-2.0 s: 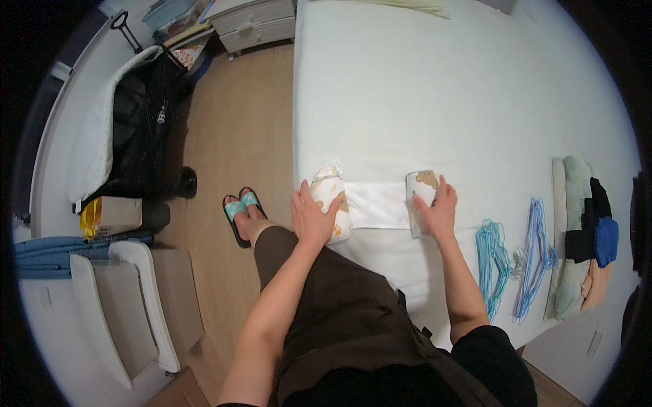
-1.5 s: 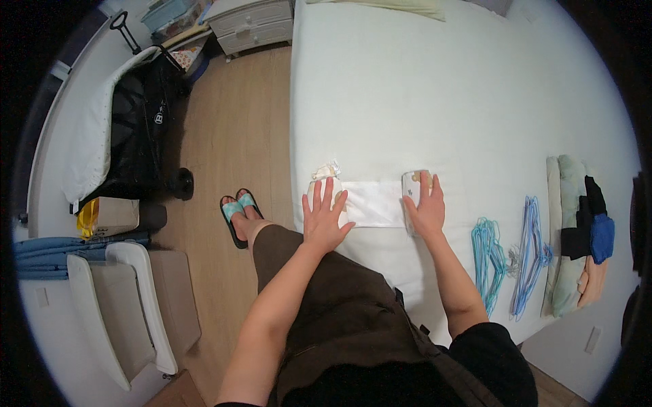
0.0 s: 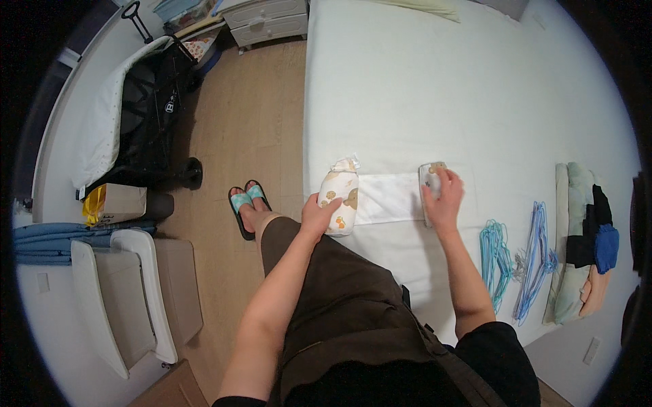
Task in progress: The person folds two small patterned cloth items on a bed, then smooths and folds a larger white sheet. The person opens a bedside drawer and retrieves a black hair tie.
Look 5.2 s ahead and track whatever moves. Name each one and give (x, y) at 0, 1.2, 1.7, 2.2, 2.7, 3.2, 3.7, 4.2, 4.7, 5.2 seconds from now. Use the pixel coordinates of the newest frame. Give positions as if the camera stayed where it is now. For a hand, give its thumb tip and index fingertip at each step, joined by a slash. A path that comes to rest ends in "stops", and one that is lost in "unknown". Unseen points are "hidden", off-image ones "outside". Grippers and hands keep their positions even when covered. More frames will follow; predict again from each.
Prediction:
white bear-print baby pillow with two joined bolsters: (385, 197) (401, 200) (411, 197) (411, 198) (415, 197) (412, 193) (427, 200) (434, 197) (423, 200) (417, 201)
left hand: (336, 200)/(327, 197) (364, 245)/(366, 240) (379, 228)/(376, 213) (366, 199)/(367, 199) (391, 207)/(390, 203) (403, 230)/(407, 216) (413, 229)/(419, 207) (425, 225)/(430, 199) (404, 247)/(423, 233) (410, 227)/(408, 216)
right hand: (423, 188)/(438, 170) (389, 208)/(387, 186) (408, 198)/(393, 191) (406, 199)/(398, 186) (417, 194)/(417, 176) (413, 194)/(407, 179) (435, 202)/(431, 187) (437, 197)/(439, 180) (431, 194)/(427, 183) (412, 197)/(415, 189)

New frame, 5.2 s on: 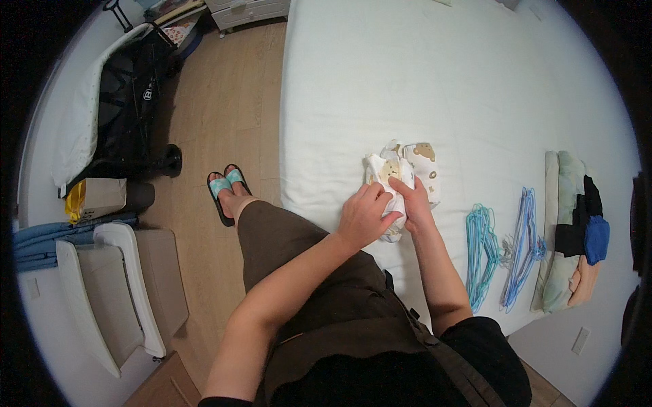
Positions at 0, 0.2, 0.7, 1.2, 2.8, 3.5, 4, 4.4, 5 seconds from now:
left hand: (392, 211)/(390, 199) (379, 196)/(378, 191) (370, 198)/(369, 187) (371, 206)/(368, 198) (370, 217)/(370, 208) (379, 222)/(380, 215) (374, 218)/(376, 213) (367, 216)/(369, 206) (348, 208)/(348, 205)
right hand: (394, 179)/(397, 171) (388, 180)/(393, 173) (389, 180)/(389, 174) (386, 183)/(389, 171) (383, 228)/(400, 208) (382, 244)/(383, 232) (389, 232)/(386, 225) (386, 229)/(383, 221) (391, 228)/(399, 213)

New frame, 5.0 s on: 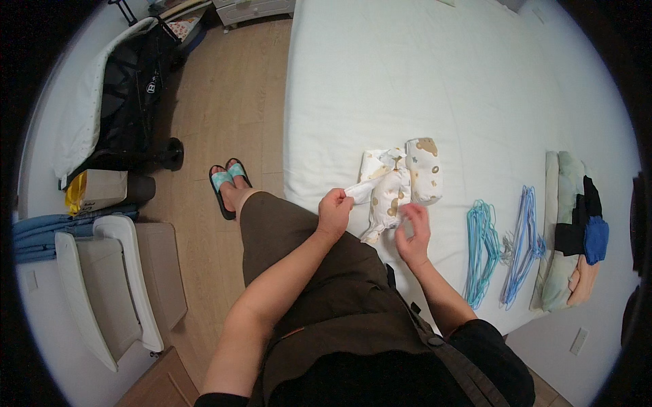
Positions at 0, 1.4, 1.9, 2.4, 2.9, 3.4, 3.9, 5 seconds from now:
white bear-print baby pillow with two joined bolsters: (398, 182) (383, 178) (371, 174) stops
left hand: (351, 202)/(351, 198) (352, 188)/(336, 177) (314, 165)/(330, 169) (318, 166)/(331, 168) (322, 165)/(334, 168) (317, 168)/(331, 170) (317, 172)/(332, 175) (325, 175)/(340, 177)
right hand: (394, 222)/(402, 207) (349, 201)/(360, 178) (358, 199)/(351, 207) (353, 200)/(351, 201) (330, 219)/(348, 200) (354, 209)/(347, 204) (356, 212)/(352, 204) (352, 207)/(353, 205)

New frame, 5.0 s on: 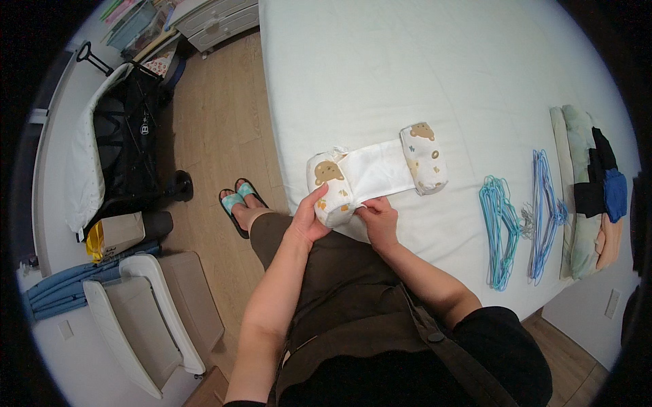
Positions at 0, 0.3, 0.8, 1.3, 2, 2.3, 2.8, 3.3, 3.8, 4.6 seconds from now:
left hand: (323, 183)/(341, 181) (333, 187)/(351, 191) (344, 200)/(347, 193) (338, 198)/(338, 187) (330, 196)/(337, 188) (330, 198)/(337, 188) (326, 195)/(336, 189) (325, 192)/(336, 188) (336, 207)/(311, 189) (341, 197)/(303, 182)
right hand: (358, 209)/(358, 207) (360, 210)/(359, 207) (365, 201)/(367, 206) (368, 198)/(371, 192) (370, 207)/(364, 201) (368, 218)/(364, 211) (369, 210)/(370, 208) (372, 228)/(370, 222) (357, 230)/(352, 223) (362, 210)/(364, 208)

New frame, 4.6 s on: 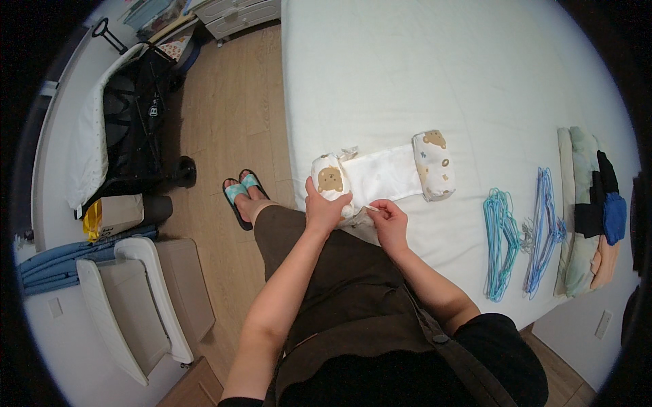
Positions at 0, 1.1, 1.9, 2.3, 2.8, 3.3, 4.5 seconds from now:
white bear-print baby pillow with two joined bolsters: (381, 178) (381, 180) (381, 179) (380, 178) (380, 177) (381, 178) (398, 176)
left hand: (349, 196)/(312, 178) (350, 205)/(353, 205) (358, 213)/(354, 211) (355, 206)/(353, 204) (356, 207)/(353, 205) (342, 198)/(320, 179) (376, 200)/(351, 190)
right hand: (368, 211)/(370, 208) (371, 225)/(368, 220) (368, 217)/(366, 215) (366, 208)/(368, 213) (366, 211)/(370, 211) (364, 209)/(371, 210) (430, 165)/(450, 155)

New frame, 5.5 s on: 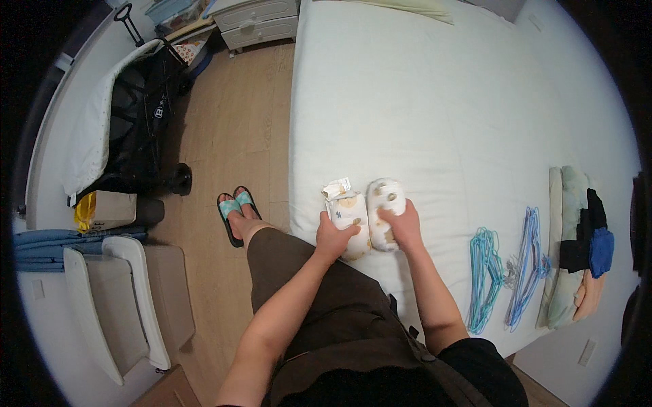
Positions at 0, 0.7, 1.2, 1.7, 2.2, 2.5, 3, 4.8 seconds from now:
white bear-print baby pillow with two joined bolsters: (367, 217) (330, 218) (316, 244) (293, 261) (300, 290) (307, 317) (310, 316) (362, 204)
left hand: (355, 227)/(334, 214) (293, 214)/(333, 206) (269, 231)/(313, 212) (248, 257)/(281, 227) (252, 281)/(278, 251) (265, 295)/(293, 273) (279, 319)/(282, 278) (362, 220)/(350, 189)
right hand: (380, 212)/(391, 201) (315, 268)/(321, 231) (352, 267)/(370, 189) (342, 382)/(319, 368) (351, 241)/(327, 217) (328, 312)/(316, 289) (328, 292)/(322, 278) (370, 211)/(395, 184)

